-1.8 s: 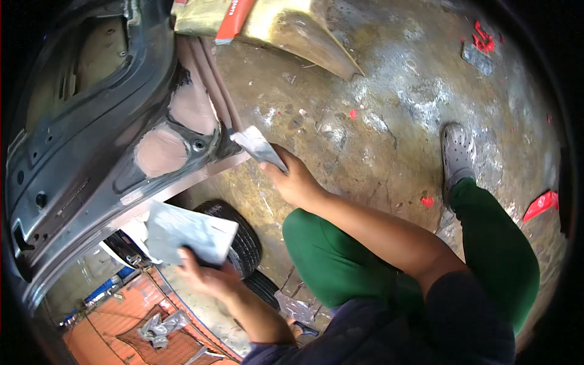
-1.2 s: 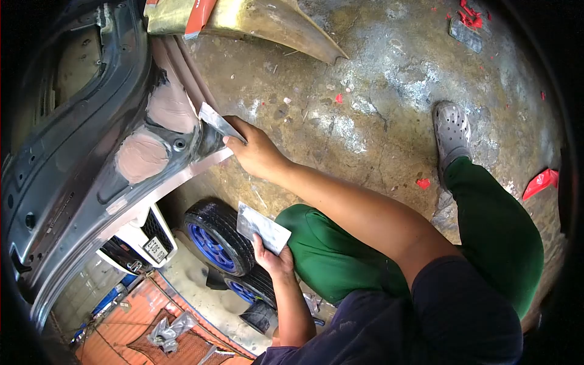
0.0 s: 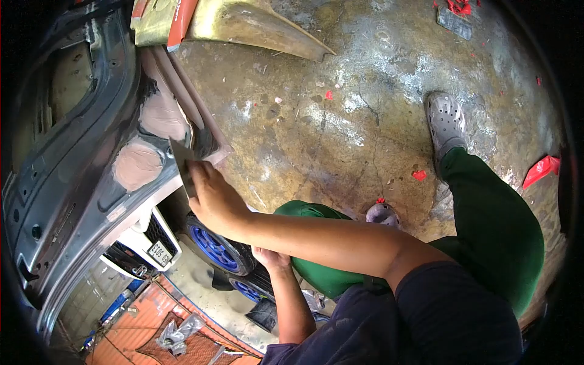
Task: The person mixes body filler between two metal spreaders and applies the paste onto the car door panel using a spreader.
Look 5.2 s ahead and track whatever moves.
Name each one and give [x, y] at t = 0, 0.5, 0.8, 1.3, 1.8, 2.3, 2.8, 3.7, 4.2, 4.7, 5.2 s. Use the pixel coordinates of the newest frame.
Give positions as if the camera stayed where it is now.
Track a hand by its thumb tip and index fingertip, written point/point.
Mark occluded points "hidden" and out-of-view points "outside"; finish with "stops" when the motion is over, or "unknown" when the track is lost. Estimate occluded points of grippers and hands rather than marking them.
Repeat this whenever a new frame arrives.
dark-stained metal spreader: [259, 230] [259, 226] [258, 226] [263, 230] [263, 228] [263, 226] [231, 186] [242, 221] [258, 223] [259, 229] [254, 223]
shiny metal spreader: [183, 166] [191, 109] [185, 104] [179, 170] [181, 108] [182, 165] [207, 123] [215, 93] [182, 105] [196, 160] [187, 98]
left hand: [254, 235]/[262, 220] [249, 233]/[249, 222] [248, 235]/[250, 224] [250, 226]/[253, 212] unknown
right hand: [197, 195]/[195, 162] [214, 116]/[213, 110] [206, 112]/[200, 106] [207, 178]/[198, 162] [204, 117]/[200, 111] [207, 180]/[194, 159] [246, 120]/[216, 113] [224, 102]/[224, 99] [193, 115]/[187, 104] [206, 179]/[201, 153] [202, 111]/[193, 98]

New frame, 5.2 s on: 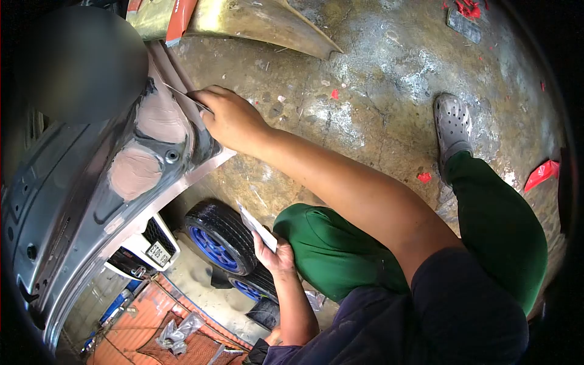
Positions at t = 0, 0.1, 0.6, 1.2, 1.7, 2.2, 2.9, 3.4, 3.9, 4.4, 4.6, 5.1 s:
dark-stained metal spreader: [258, 228] [259, 229] [262, 228] [259, 222] [265, 210] [275, 180] [315, 165] [304, 191] [312, 182] [320, 173] [323, 171] [309, 176]
shiny metal spreader: [188, 99] [185, 107] [197, 156] [189, 90] [256, 101] [250, 116] [297, 125] [324, 138] [321, 136] [312, 143] [314, 140] [287, 155]
small blue-grey rubber spreader: hidden hidden hidden hidden hidden hidden hidden [200, 95] [186, 100] [200, 153] [201, 152] [173, 98]
left hand: [251, 234]/[257, 225] [251, 234]/[257, 226] [252, 229]/[258, 217] [251, 228]/[257, 217] [253, 217]/[258, 205] [262, 195]/[259, 169] [309, 173]/[312, 163] [314, 186]/[317, 181] [315, 184]/[320, 184] [315, 178]/[312, 176] [316, 180]/[310, 177] [313, 180]/[315, 173]
right hand: [204, 113]/[194, 98] [199, 115]/[187, 102] [216, 177]/[207, 155] [201, 108]/[198, 95] [263, 122]/[260, 111] [293, 80]/[286, 97] unknown

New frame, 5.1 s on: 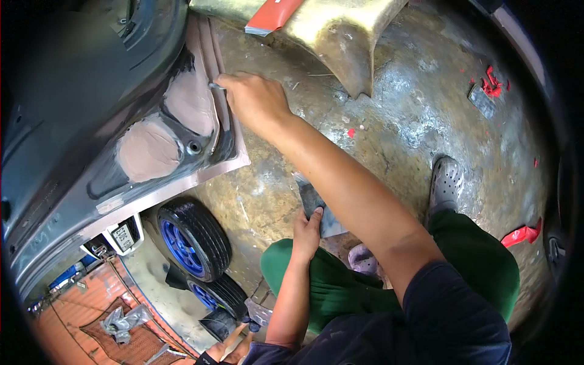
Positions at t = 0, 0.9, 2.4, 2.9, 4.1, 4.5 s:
dark-stained metal spreader: [316, 204] [329, 190] [323, 206] [311, 216] [325, 195] [328, 204]
shiny metal spreader: [300, 179] [320, 173] [325, 176] hidden [321, 177] [328, 175]
small blue-grey rubber spreader: [216, 86] [210, 153] [216, 161] [226, 91] [220, 146] [227, 154]
left hand: [319, 209]/[322, 202] [324, 215]/[318, 203] [321, 209]/[316, 206] [318, 213]/[319, 212] [310, 224]/[307, 216] [327, 210]/[320, 205]
right hand: [235, 89]/[223, 85] [227, 163]/[216, 150] [227, 168]/[227, 151] [243, 96]/[229, 88] [231, 149]/[222, 129] [238, 168]/[228, 148]

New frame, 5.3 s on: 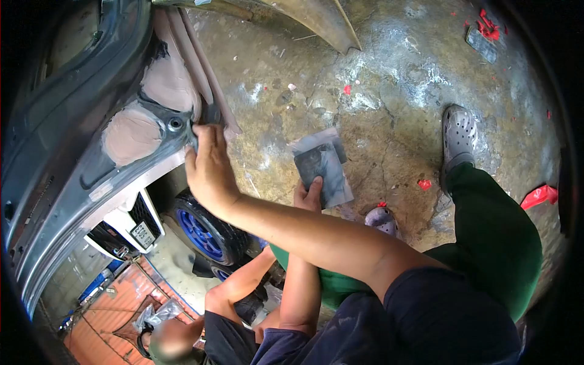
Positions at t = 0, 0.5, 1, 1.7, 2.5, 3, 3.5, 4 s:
dark-stained metal spreader: [323, 174] [323, 175] [321, 167] [286, 171] [277, 165] [296, 156] [289, 158] [296, 153]
shiny metal spreader: [318, 141] [316, 141] [318, 140] [269, 142] [259, 138] [291, 146] [285, 147] [288, 139]
small blue-grey rubber spreader: [192, 139] [195, 147] [191, 134] [270, 124] [321, 165] [207, 156] [194, 159] [196, 144]
left hand: [317, 177]/[318, 171] [317, 178]/[317, 174] [322, 183]/[319, 180] [279, 173]/[280, 165] [273, 166]/[273, 161] [293, 175]/[295, 170] [294, 161]/[293, 156] [295, 166]/[294, 162]
right hand: [191, 148]/[197, 128] [196, 157]/[197, 135] [203, 136]/[201, 128] [282, 124]/[267, 121] [332, 161]/[319, 162] [209, 152]/[208, 149] [197, 151]/[198, 151] [199, 131]/[201, 130]

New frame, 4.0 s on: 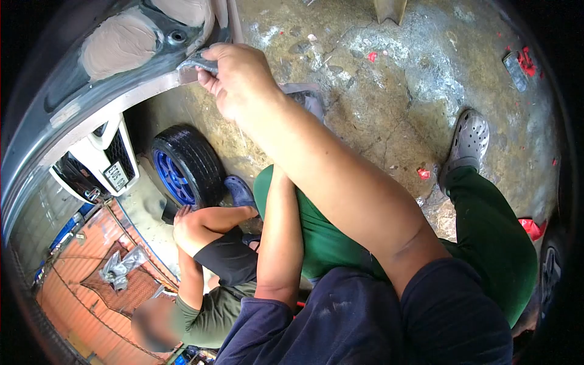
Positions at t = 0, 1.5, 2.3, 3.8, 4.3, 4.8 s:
dark-stained metal spreader: [306, 104] [313, 103] [310, 109] [311, 122] [316, 121] [317, 121]
shiny metal spreader: [301, 88] [308, 87] [307, 87] [306, 89] [312, 87] [314, 88]
small blue-grey rubber spreader: [198, 65] [211, 65] [203, 77] [192, 68] [207, 84] [214, 81]
left hand: [303, 118]/[300, 113] [309, 120]/[303, 115] [308, 121]/[298, 115] [308, 121]/[309, 117] [313, 121]/[315, 117] [315, 122]/[316, 118]
right hand: [207, 49]/[208, 49] [216, 55]/[217, 54] [208, 64]/[208, 62] [189, 77]/[192, 71] [203, 98]/[207, 82] [213, 90]/[214, 80]

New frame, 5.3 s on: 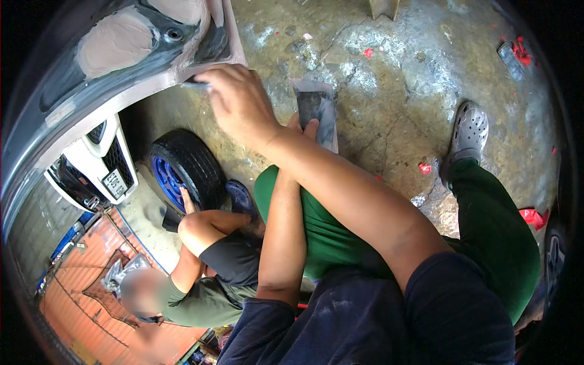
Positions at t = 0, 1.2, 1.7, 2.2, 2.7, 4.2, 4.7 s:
dark-stained metal spreader: [317, 118] [436, 300] hidden hidden hidden hidden hidden
shiny metal spreader: [313, 86] [422, 239] [504, 349] hidden hidden hidden hidden
left hand: [313, 121]/[308, 115] [435, 298]/[433, 286] unknown

